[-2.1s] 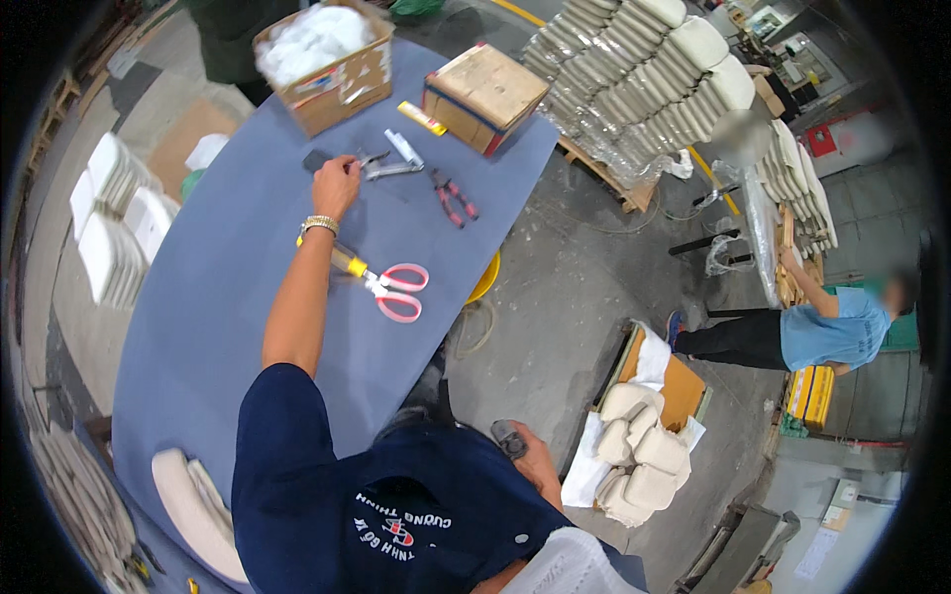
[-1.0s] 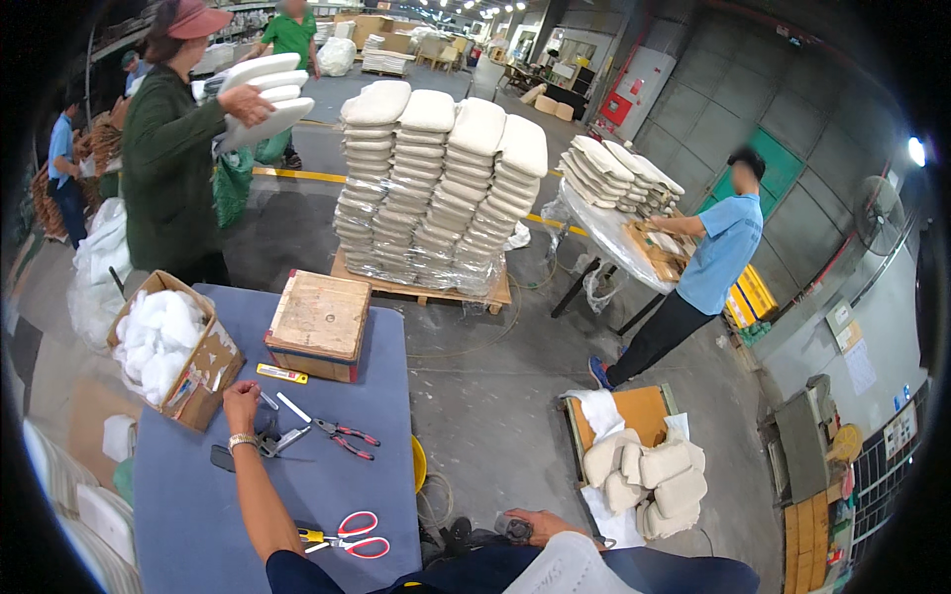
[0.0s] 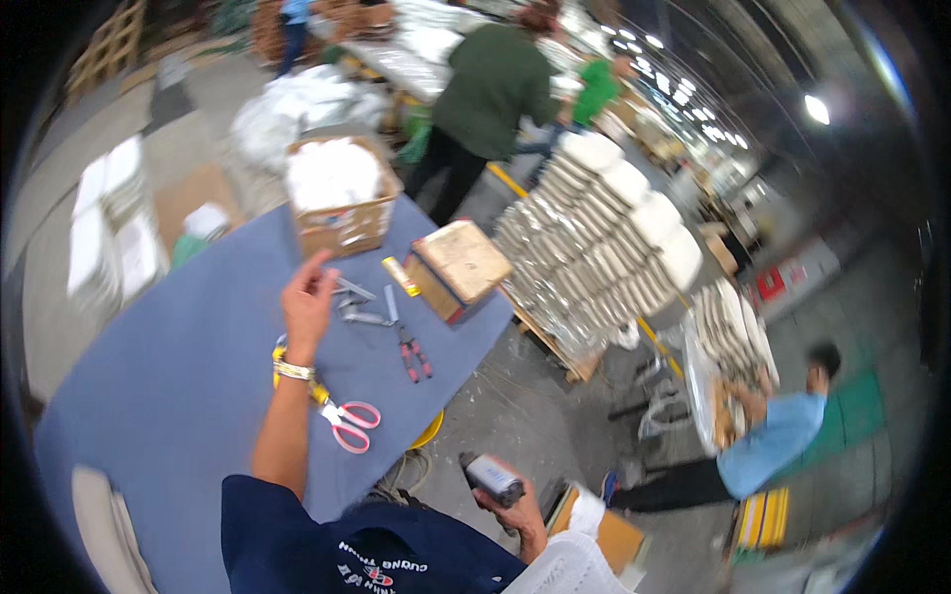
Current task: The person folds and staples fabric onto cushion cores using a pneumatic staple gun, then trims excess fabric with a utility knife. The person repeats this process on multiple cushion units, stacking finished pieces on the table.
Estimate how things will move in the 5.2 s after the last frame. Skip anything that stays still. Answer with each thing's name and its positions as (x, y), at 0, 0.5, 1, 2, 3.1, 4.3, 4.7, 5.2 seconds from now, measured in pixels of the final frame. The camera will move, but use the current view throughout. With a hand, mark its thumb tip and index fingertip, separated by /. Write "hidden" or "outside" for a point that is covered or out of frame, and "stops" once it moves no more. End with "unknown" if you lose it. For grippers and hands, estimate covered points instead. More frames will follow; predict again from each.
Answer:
silver pneumatic staple gun: (492, 480) (439, 506) (278, 538) (164, 534) (183, 485) (184, 588) (174, 593) outside
strip of staples: (332, 442) (309, 562) outside hidden hidden hidden hidden hidden
left hand: (340, 276)/(337, 261) (306, 557)/(295, 542) outside unknown
right hand: (477, 497)/(488, 468) (443, 547)/(419, 483) (294, 575)/(239, 505) (160, 521)/(129, 503) (163, 498)/(153, 473) outside/(139, 558) outside/(133, 567) outside/(184, 575)

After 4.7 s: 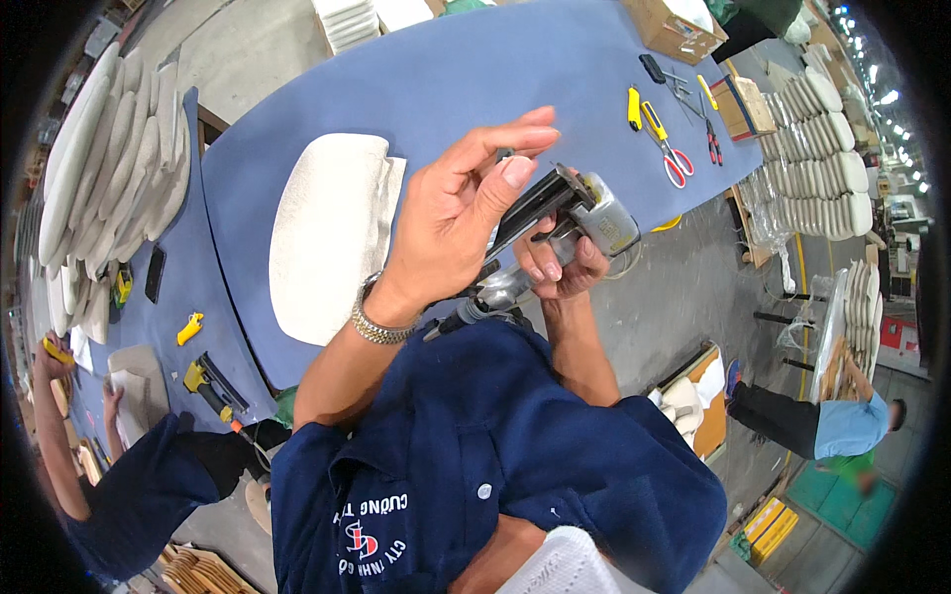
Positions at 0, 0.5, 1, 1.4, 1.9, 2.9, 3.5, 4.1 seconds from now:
silver pneumatic staple gun: (562, 226) (578, 229) (578, 209) (590, 200) (517, 175) (525, 186) stops
cream fabric-covered cushion: (333, 235) (333, 235) (333, 235) (333, 235) (332, 230) (421, 239) (439, 238) (437, 222)
left hand: (533, 171)/(548, 130) (448, 320)/(450, 249) (513, 251)/(509, 192) (530, 226)/(500, 164) (362, 263)/(355, 215) (398, 305)/(392, 240) (444, 162)/(449, 156) (455, 196)/(427, 158)
right hand: (594, 247)/(566, 166) (663, 217)/(642, 182) (613, 212)/(586, 174) (580, 201)/(557, 159) (510, 186)/(520, 159) (466, 203)/(473, 183) (474, 176)/(472, 196) (464, 184)/(453, 198)

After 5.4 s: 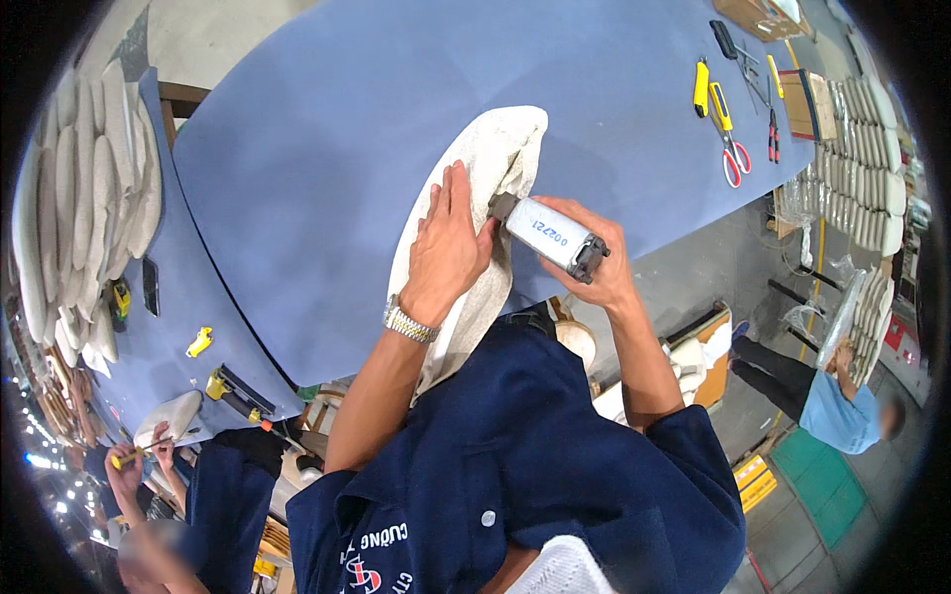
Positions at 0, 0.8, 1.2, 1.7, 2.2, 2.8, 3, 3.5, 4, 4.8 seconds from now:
silver pneumatic staple gun: (547, 236) (550, 236) (547, 249) (533, 239) (534, 261) (529, 265) (535, 267) (563, 269) (568, 258) (535, 283)
cream fabric-covered cushion: (468, 230) (446, 219) (443, 221) (444, 250) (451, 235) (442, 243) (438, 248) (370, 291) (375, 329) (447, 263)
left hand: (481, 224)/(452, 165) (480, 236)/(457, 163) (486, 237)/(469, 162) (462, 239)/(441, 190) (469, 260)/(429, 204) (467, 261)/(433, 200) (471, 260)/(437, 200) (485, 249)/(459, 198) (506, 256)/(472, 185) (469, 287)/(426, 229)
right hand: (543, 258)/(538, 201) (538, 261)/(533, 207) (534, 271)/(527, 215) (519, 260)/(516, 209) (525, 275)/(517, 226) (518, 286)/(510, 231) (523, 287)/(516, 234) (545, 283)/(541, 243) (546, 276)/(546, 246) (524, 296)/(514, 251)

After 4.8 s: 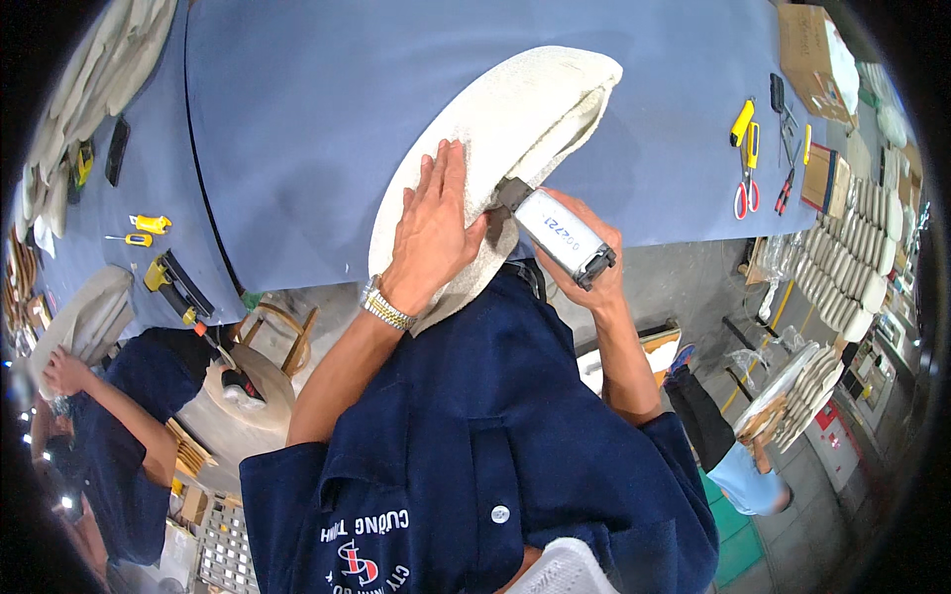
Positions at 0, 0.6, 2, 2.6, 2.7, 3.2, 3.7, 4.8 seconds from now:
silver pneumatic staple gun: (554, 232) (552, 237) (526, 248) (525, 256) (525, 251) (516, 258) (501, 249) (500, 274)
cream fabric-covered cushion: (487, 175) (485, 178) (481, 171) (478, 169) (477, 168) (478, 168) (475, 156) (480, 168)
left hand: (474, 219)/(450, 143) (478, 221)/(460, 145) (461, 230)/(426, 159) unknown
right hand: (537, 243)/(543, 192) (535, 251)/(537, 201) (516, 262)/(516, 208) (513, 273)/(509, 216) (510, 269)/(508, 212) (505, 276)/(499, 222) (489, 268)/(490, 211) (493, 296)/(487, 239)

